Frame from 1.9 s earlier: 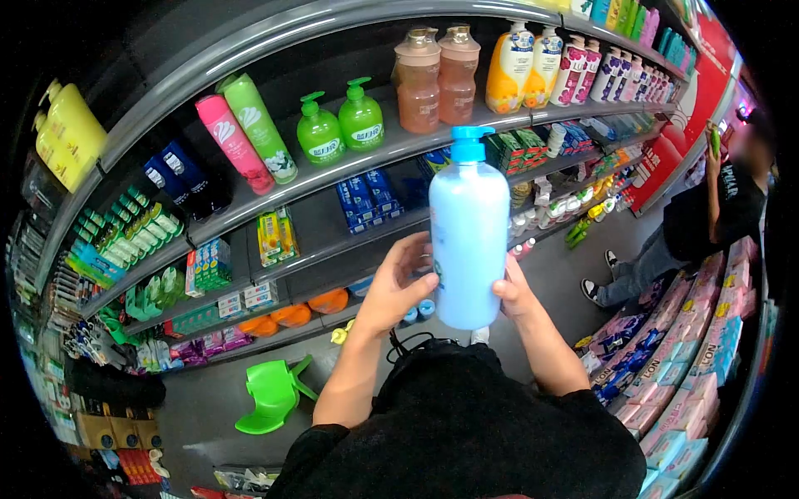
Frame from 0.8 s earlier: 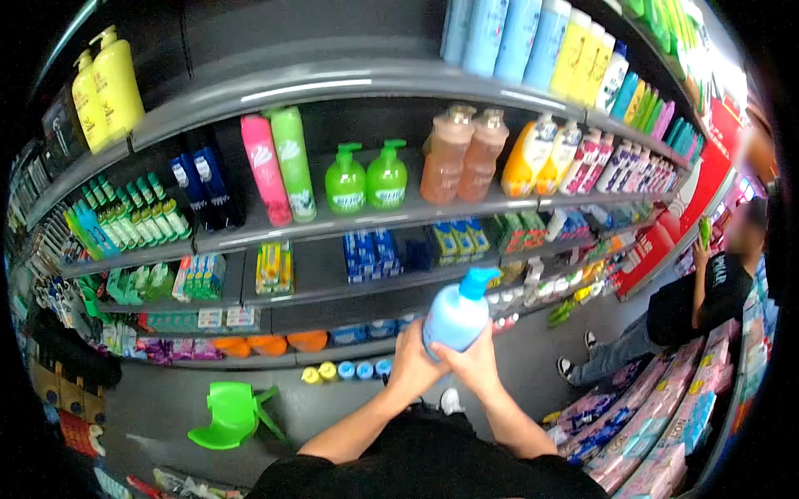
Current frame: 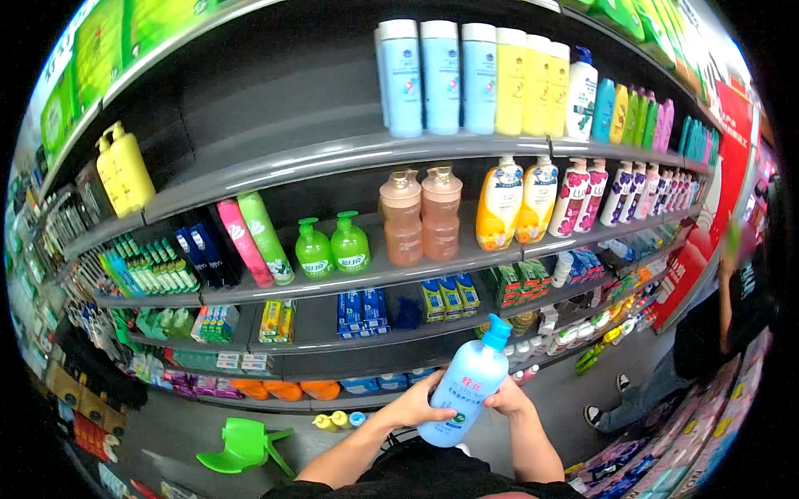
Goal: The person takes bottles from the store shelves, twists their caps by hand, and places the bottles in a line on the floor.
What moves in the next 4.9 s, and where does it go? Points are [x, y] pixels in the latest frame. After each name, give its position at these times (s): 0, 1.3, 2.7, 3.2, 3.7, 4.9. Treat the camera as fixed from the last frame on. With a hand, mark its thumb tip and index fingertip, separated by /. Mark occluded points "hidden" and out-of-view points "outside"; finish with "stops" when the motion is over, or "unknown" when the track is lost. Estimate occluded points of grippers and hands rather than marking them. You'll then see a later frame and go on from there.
blue pump bottle: [466, 387] [470, 372] [451, 416] [424, 411] [421, 409] [431, 414]
left hand: [458, 417]/[459, 374] [462, 405]/[444, 377] [466, 423]/[462, 424] [442, 417]/[437, 418] [439, 423]/[435, 425] [389, 483]/[394, 486]
right hand: [482, 402]/[469, 360] [466, 396]/[482, 362] [461, 427]/[461, 412] [439, 420]/[432, 406] [437, 417]/[428, 402] [528, 424]/[525, 425]

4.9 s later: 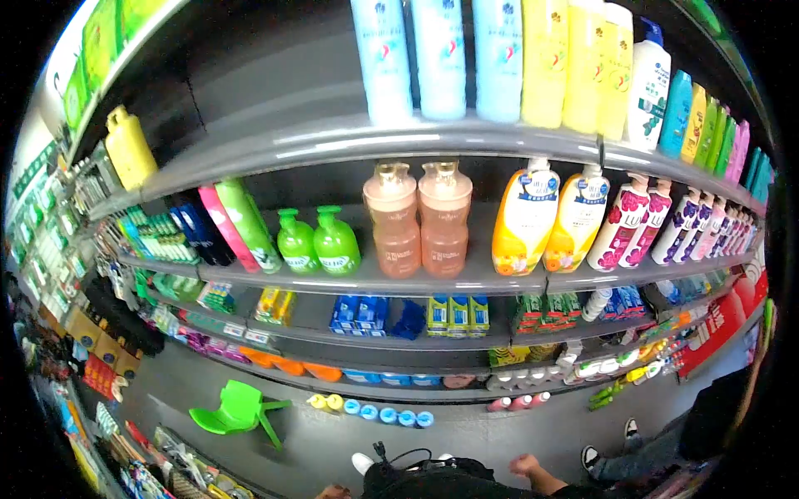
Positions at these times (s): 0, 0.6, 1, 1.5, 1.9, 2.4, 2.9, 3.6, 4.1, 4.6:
light blue shampoo bottle with white cap: [383, 56] [383, 56] [383, 56] [383, 56] [385, 43] [379, 36] [343, 20] [509, 371] [546, 395] [564, 401]
left hand: [348, 485]/[352, 489] [353, 437]/[354, 438] [323, 352]/[326, 350] [306, 78]/[307, 65] [366, 42]/[354, 40] [380, 37]/[363, 27] [319, 20]/[336, 10] [509, 410]/[516, 339] [554, 447]/[564, 375] [569, 450]/[575, 385]
right hand: [513, 463]/[509, 462] [492, 442]/[488, 445] [504, 328]/[502, 332] [352, 64]/[387, 35] [375, 56]/[413, 35] [373, 50]/[401, 28] [347, 45]/[391, 3] [483, 435]/[505, 368] [527, 456]/[536, 389] [536, 455]/[546, 395]

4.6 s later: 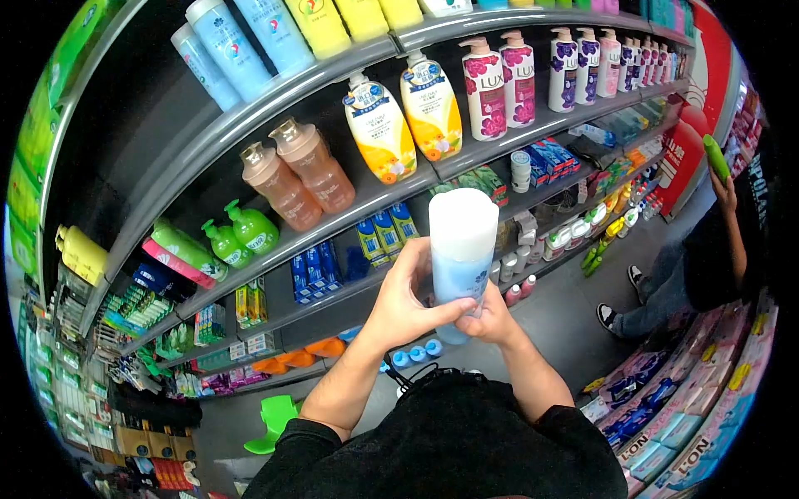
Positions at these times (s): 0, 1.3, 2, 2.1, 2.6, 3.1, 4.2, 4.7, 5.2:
light blue shampoo bottle with white cap: [461, 263] [449, 269] [435, 271] [438, 275] [417, 291] [388, 319] [391, 363] [418, 360] [447, 347]
left hand: [471, 306]/[446, 242] [463, 294]/[435, 248] [441, 276]/[422, 252] [441, 278]/[424, 254] [427, 303]/[402, 279] [381, 352]/[370, 315] [383, 379]/[381, 353] [409, 373]/[410, 352] [450, 354]/[442, 349]
right hand: [453, 324]/[445, 265] [456, 317]/[444, 270] [442, 305]/[435, 276] [442, 305]/[436, 279] [440, 302]/[434, 280] [382, 341]/[391, 306] [368, 379]/[380, 350] [402, 368]/[406, 345] [442, 350]/[439, 334]

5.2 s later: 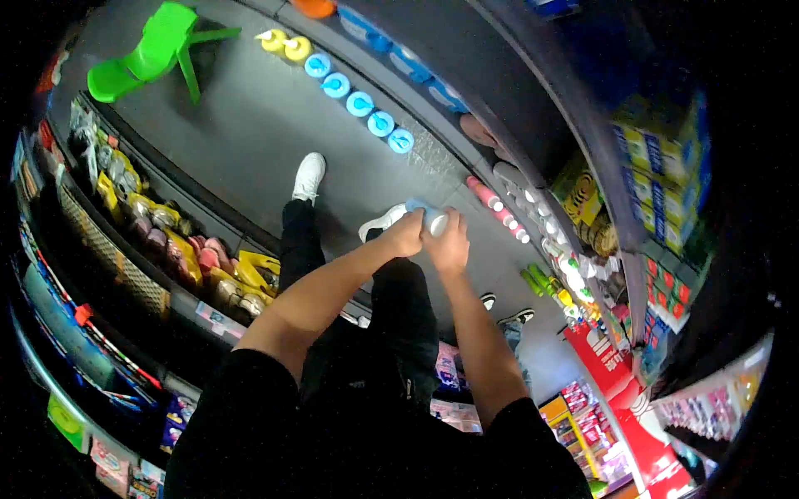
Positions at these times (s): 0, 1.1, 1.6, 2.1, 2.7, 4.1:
light blue shampoo bottle with white cap: [428, 218] [427, 138] stops
left hand: [421, 237]/[421, 213] [430, 174]/[427, 161] [335, 207]/[332, 207] [255, 207]/[258, 204] [242, 138]/[252, 132] unknown
right hand: [424, 228]/[449, 209] [423, 145]/[436, 132] [434, 214]/[439, 217] [443, 289]/[440, 295] [456, 324]/[453, 317] unknown

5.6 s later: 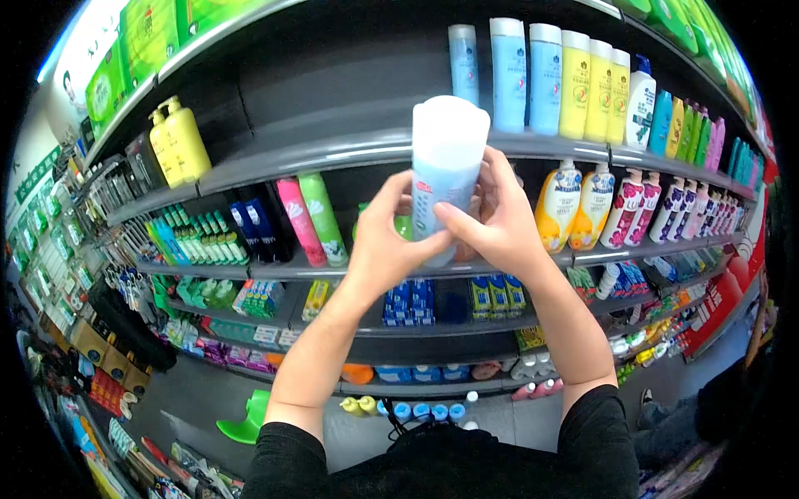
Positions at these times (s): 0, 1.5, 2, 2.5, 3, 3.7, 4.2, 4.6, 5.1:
light blue shampoo bottle with white cap: [443, 178] [493, 332] [512, 368] [509, 371] [509, 373] [478, 382] [412, 385] [415, 379] [488, 352]
left hand: [446, 231]/[425, 181] [429, 355]/[428, 335] [462, 365]/[479, 365] [454, 355]/[477, 362] [450, 372]/[459, 359] [465, 419]/[462, 373] [415, 407]/[404, 382] [423, 403]/[409, 381] [500, 375]/[490, 348]
right hand: [441, 208]/[463, 145] [480, 340]/[466, 297] [528, 362]/[476, 341] [521, 369]/[473, 349] [516, 378]/[479, 342] [468, 408]/[476, 366] [545, 435]/[544, 442] [553, 455]/[549, 462] [548, 373]/[546, 371]

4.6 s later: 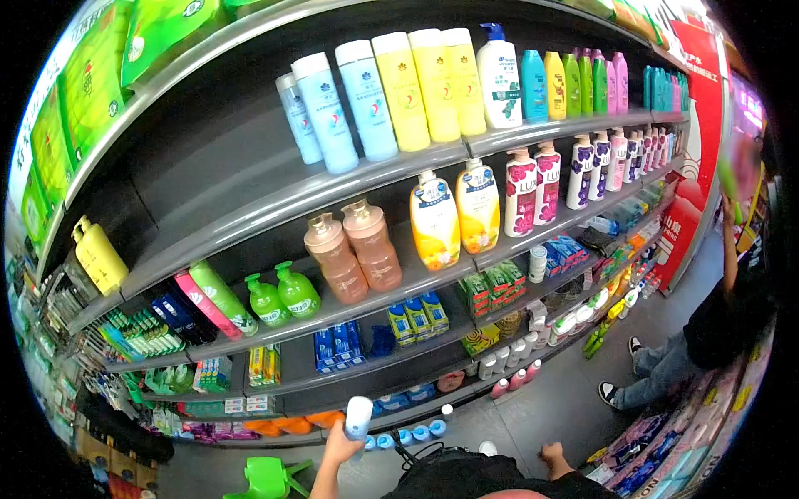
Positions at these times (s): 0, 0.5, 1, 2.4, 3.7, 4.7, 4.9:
light blue shampoo bottle with white cap: [357, 419] [417, 378] [460, 374] [476, 430] [452, 419] stops
left hand: [366, 440]/[348, 423] [428, 400]/[410, 377] [460, 392]/[450, 367] [474, 433]/[472, 433] [455, 432]/[455, 433] [396, 459]/[400, 460] [419, 494]/[419, 489]
right hand: [542, 444]/[541, 452] [489, 380]/[488, 378] [470, 382]/[471, 357] [473, 433]/[474, 420] [456, 425]/[458, 413] [435, 419]/[435, 421] [483, 420]/[487, 421]

